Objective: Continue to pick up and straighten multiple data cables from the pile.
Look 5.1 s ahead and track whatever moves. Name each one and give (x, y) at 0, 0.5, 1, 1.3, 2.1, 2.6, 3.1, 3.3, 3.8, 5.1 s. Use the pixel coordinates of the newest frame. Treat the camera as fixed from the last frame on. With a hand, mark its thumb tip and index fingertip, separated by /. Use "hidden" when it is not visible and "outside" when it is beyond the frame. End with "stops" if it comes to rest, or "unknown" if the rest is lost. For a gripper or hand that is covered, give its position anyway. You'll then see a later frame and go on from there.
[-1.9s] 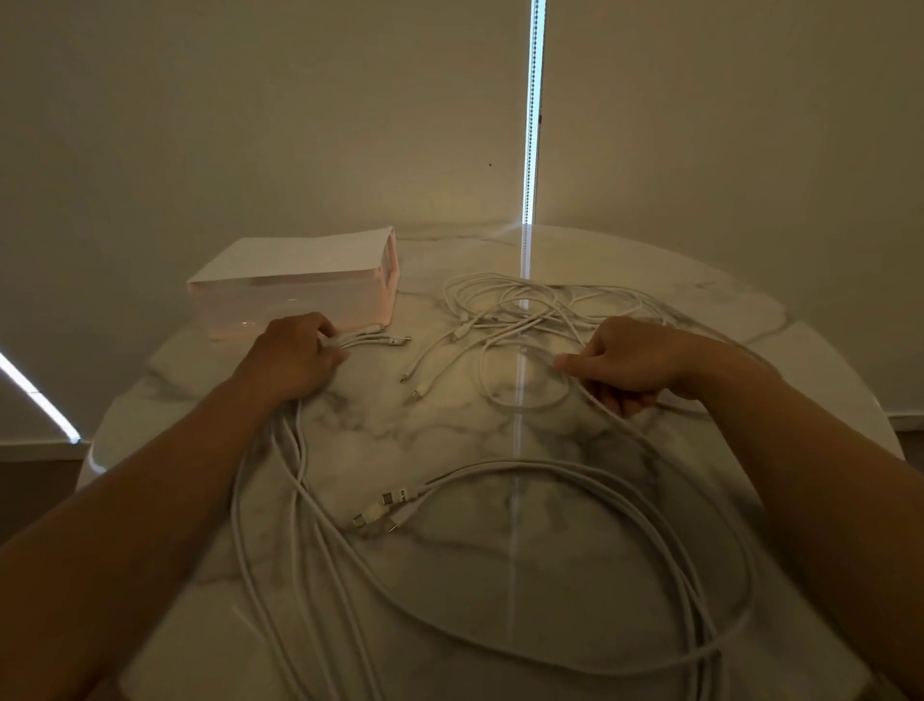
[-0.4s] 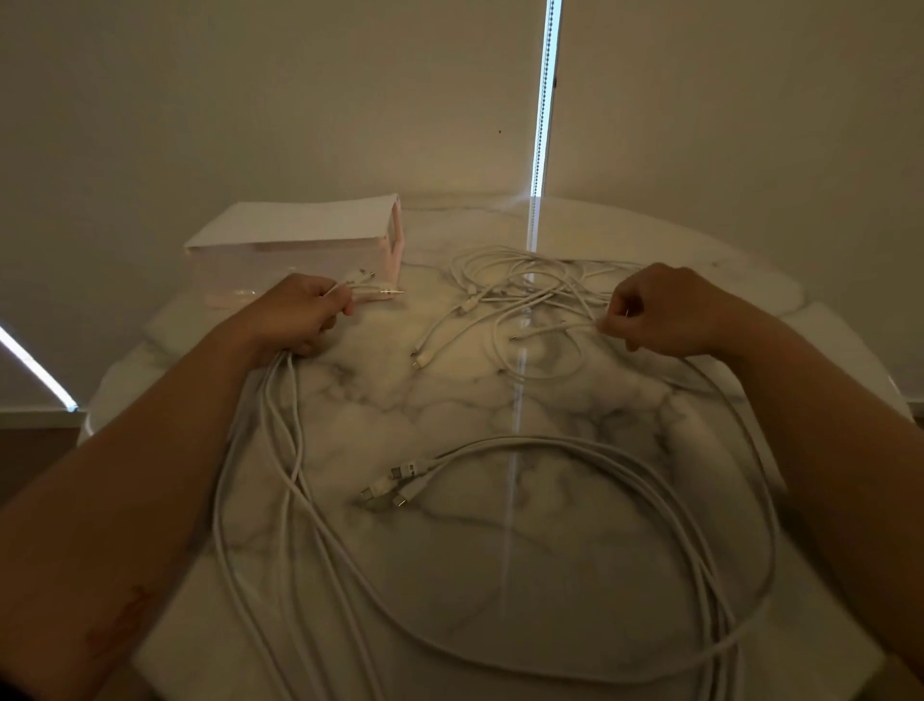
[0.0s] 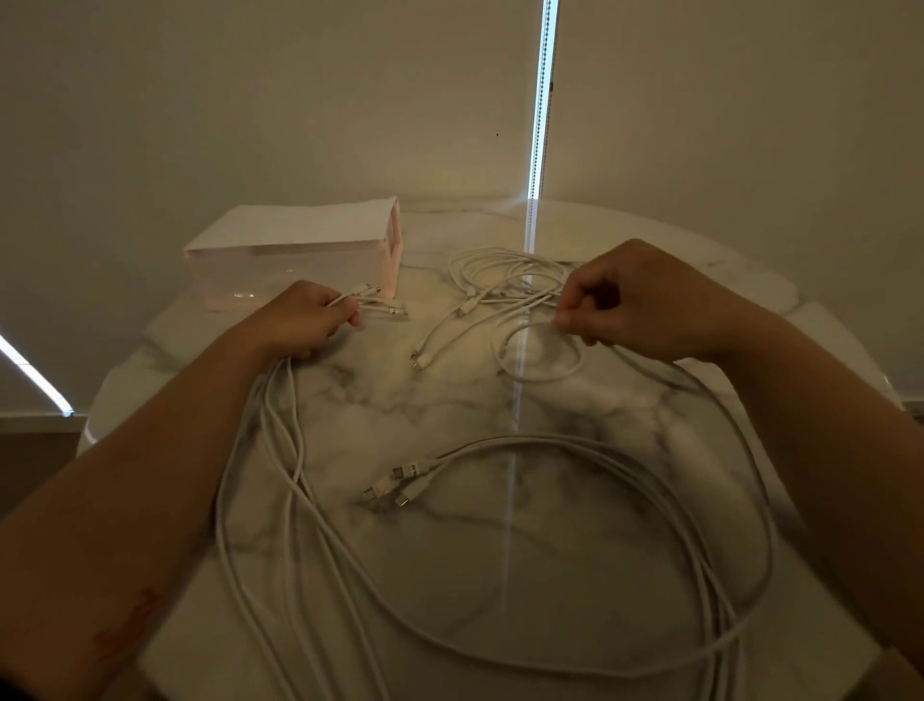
bundle of white data cables: (286, 441) (283, 445) (283, 448) (286, 447) (297, 448) (297, 449) (297, 442) (298, 442) (303, 441) (320, 431)
white data cable: hidden (790, 357) (790, 357) (790, 357) (790, 357) (790, 357) (790, 357) (790, 357) (673, 376) (704, 363)
left hand: (353, 297)/(360, 325) (355, 298)/(357, 326) (354, 297)/(360, 326) (354, 295)/(362, 325) (385, 287)/(381, 311) (388, 291)/(381, 318) (376, 289)/(376, 316) (372, 289)/(373, 315) (358, 277)/(366, 296) (369, 271)/(382, 285)
right hand: (556, 325)/(564, 331) (509, 345)/(521, 354) (471, 453)/(469, 446) (511, 381)/(529, 382) (544, 337)/(549, 346) (586, 340)/(612, 336) (565, 294)/(569, 305) (558, 283)/(562, 277) (552, 232)/(551, 245) (369, 332)/(361, 332)

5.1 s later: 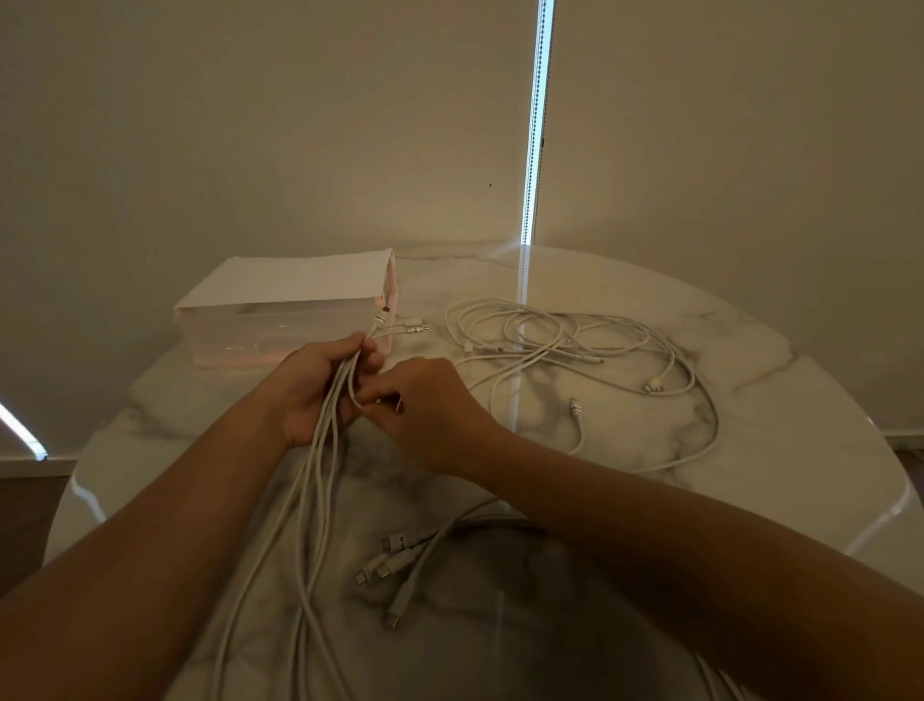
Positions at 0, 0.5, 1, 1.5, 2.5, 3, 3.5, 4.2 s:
white data cable: (710, 441) (695, 418) (587, 476) (603, 468) (595, 462) (584, 465) (587, 464) (465, 463)
left hand: (366, 332)/(379, 348) (359, 330)/(367, 343) (379, 336)/(386, 360) (382, 343)/(389, 376) (400, 354)/(397, 386) (403, 357)/(401, 390) (399, 355)/(394, 386) (361, 345)/(365, 372)
right hand: (366, 399)/(358, 399) (403, 454)/(374, 446) (440, 327)/(444, 328) (442, 328)/(439, 325) (431, 335)/(433, 338) (415, 344)/(436, 353) (429, 338)/(428, 352) (477, 463)/(487, 473)

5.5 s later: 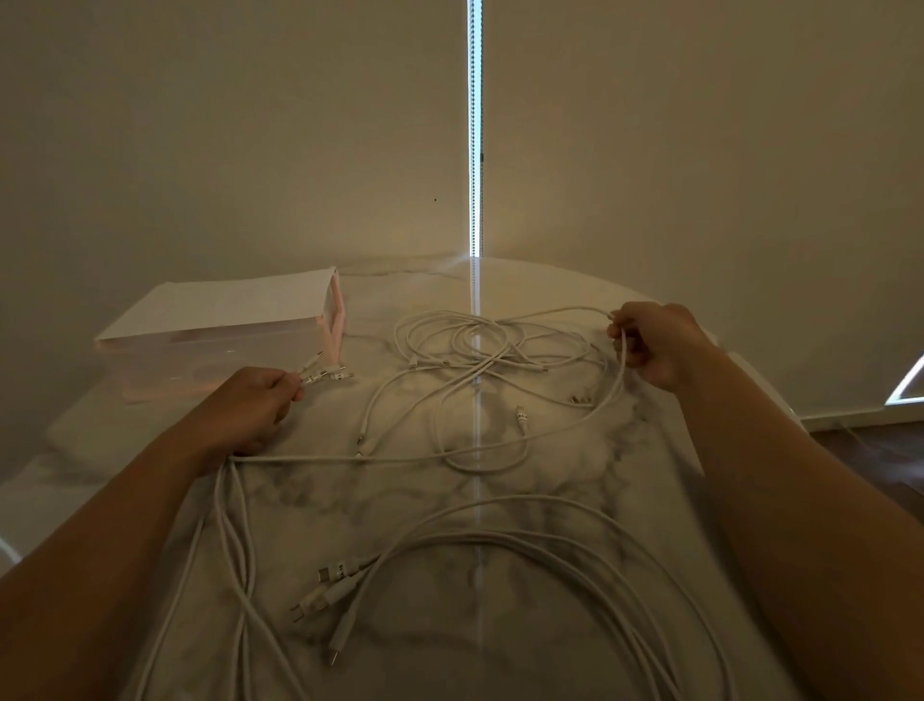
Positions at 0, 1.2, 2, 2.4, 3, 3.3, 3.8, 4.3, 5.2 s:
white data cable: (599, 409) (589, 319) (625, 390) (621, 386) (638, 402) (617, 455) (646, 416) (644, 438) (647, 429)
tangled white data cables: (484, 361) (467, 350) (468, 359) (464, 359) (499, 358) stops
left hand: (296, 372)/(300, 401) (295, 373)/(302, 400) (294, 374)/(300, 402) (292, 372)/(299, 400) (292, 374)/(296, 401) (290, 371)/(294, 398) (310, 340)/(317, 375) (329, 351)/(346, 382) (329, 377)/(337, 407)
right hand: (615, 325)/(610, 324) (593, 251)/(590, 232) (604, 285)/(590, 280) (622, 267)/(600, 255) (628, 311)/(615, 288) (603, 317)/(626, 300) (346, 358)/(357, 378) (363, 348)/(360, 364) (369, 357)/(366, 364)

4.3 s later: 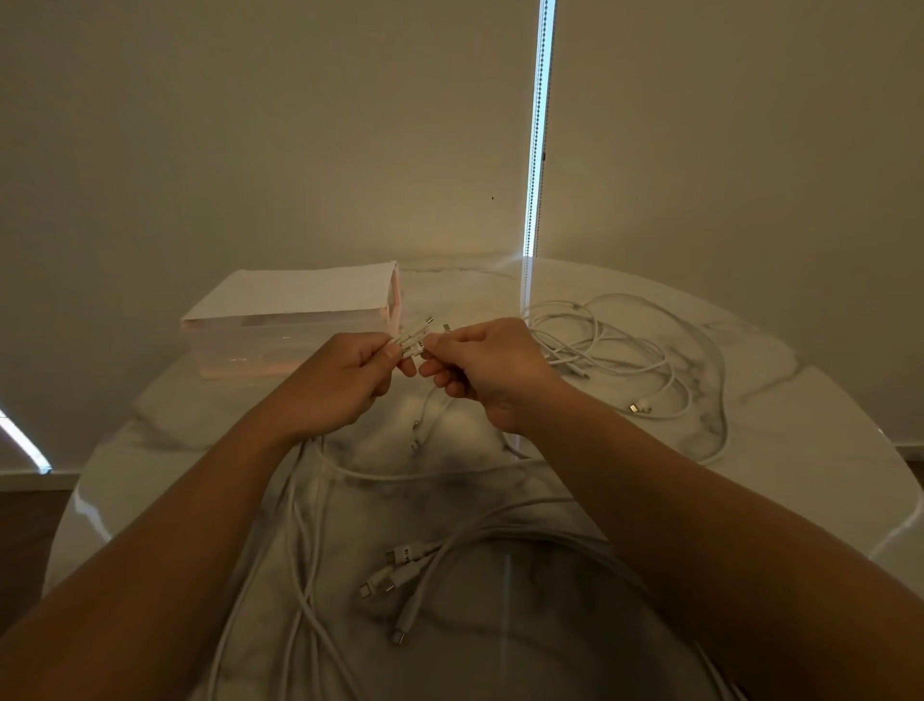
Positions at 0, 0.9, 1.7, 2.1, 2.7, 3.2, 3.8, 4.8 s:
left hand: (397, 341)/(411, 372) (395, 366)/(401, 396) (405, 368)/(415, 395) (397, 357)/(404, 389) (401, 363)/(392, 405) (393, 355)/(400, 385) (398, 354)/(390, 394) (400, 353)/(387, 387)
right hand: (430, 340)/(427, 355) (436, 349)/(431, 355) (430, 363)/(438, 366) (437, 360)/(439, 364) (437, 371)/(441, 367) (433, 368)/(435, 381) (428, 372)/(430, 382) (414, 384)/(416, 395)

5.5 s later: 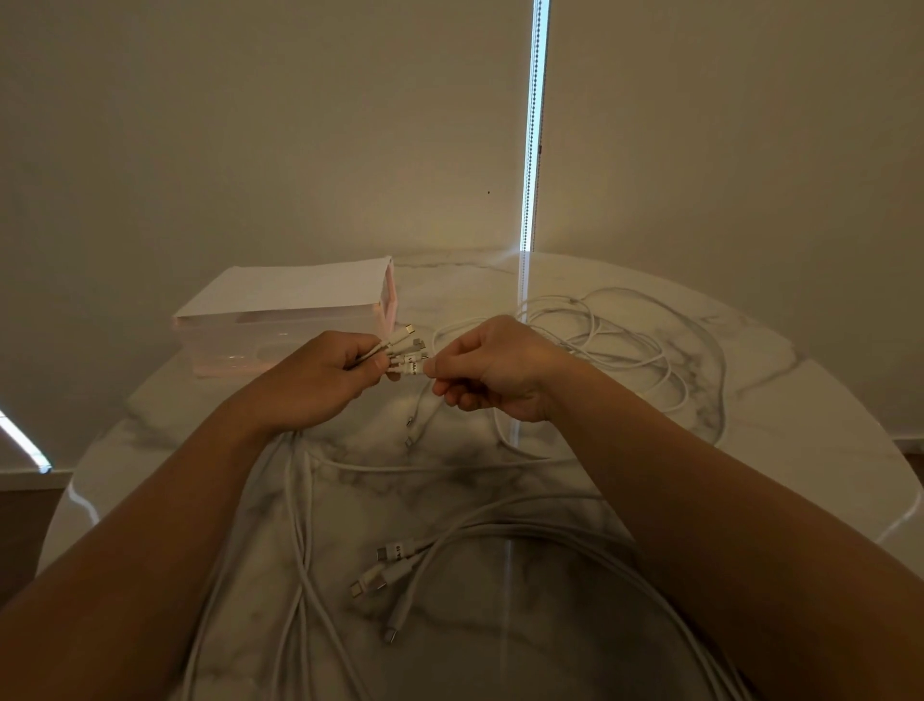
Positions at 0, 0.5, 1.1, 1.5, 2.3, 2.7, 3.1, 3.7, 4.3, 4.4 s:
bundle of white data cables: (297, 520) (297, 523) (301, 522) (301, 532) (308, 550) (310, 549) (310, 551) (310, 542) stops
white data cable: (720, 434) (720, 437) (465, 453) (447, 546) (528, 700) outside (606, 641) (625, 534) (633, 676) (628, 676)
left hand: (387, 354)/(395, 380) (403, 367)/(406, 386) (362, 354)/(363, 378) (368, 362)/(368, 384) (376, 380)/(356, 402) stops
right hand: (425, 372)/(431, 378) (419, 348)/(423, 360) (477, 445)/(489, 459) (461, 570)/(442, 555) outside outside outside (620, 397)/(631, 416) (616, 338)/(597, 356) (617, 317)/(589, 329)

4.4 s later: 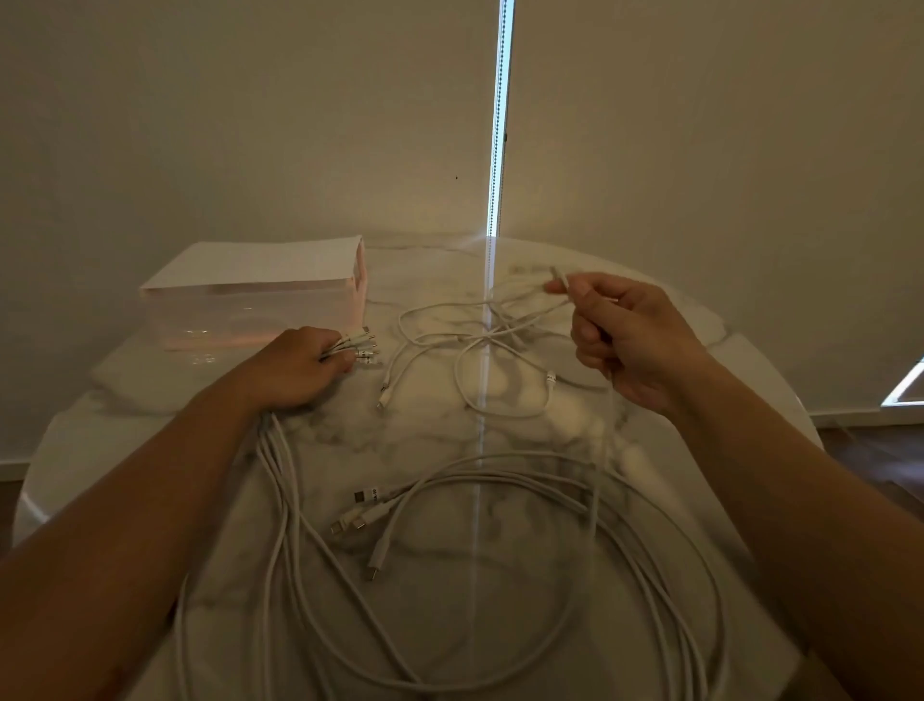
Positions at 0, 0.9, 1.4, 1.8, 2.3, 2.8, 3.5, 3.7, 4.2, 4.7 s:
white data cable: (577, 595) (680, 566) (684, 575) (719, 557) (666, 664) (674, 690) outside outside outside (711, 659)
left hand: (350, 352)/(334, 373) (337, 333)/(343, 348) (332, 337)/(336, 350) stops
right hand: (571, 288)/(548, 299) (562, 358)/(555, 377) (539, 351)/(533, 374) (555, 364)/(544, 378) (542, 382)/(538, 407) (543, 400)/(520, 419) (473, 477)/(475, 465) (484, 482)/(494, 469) (527, 481)/(538, 458) (514, 400)/(517, 337)

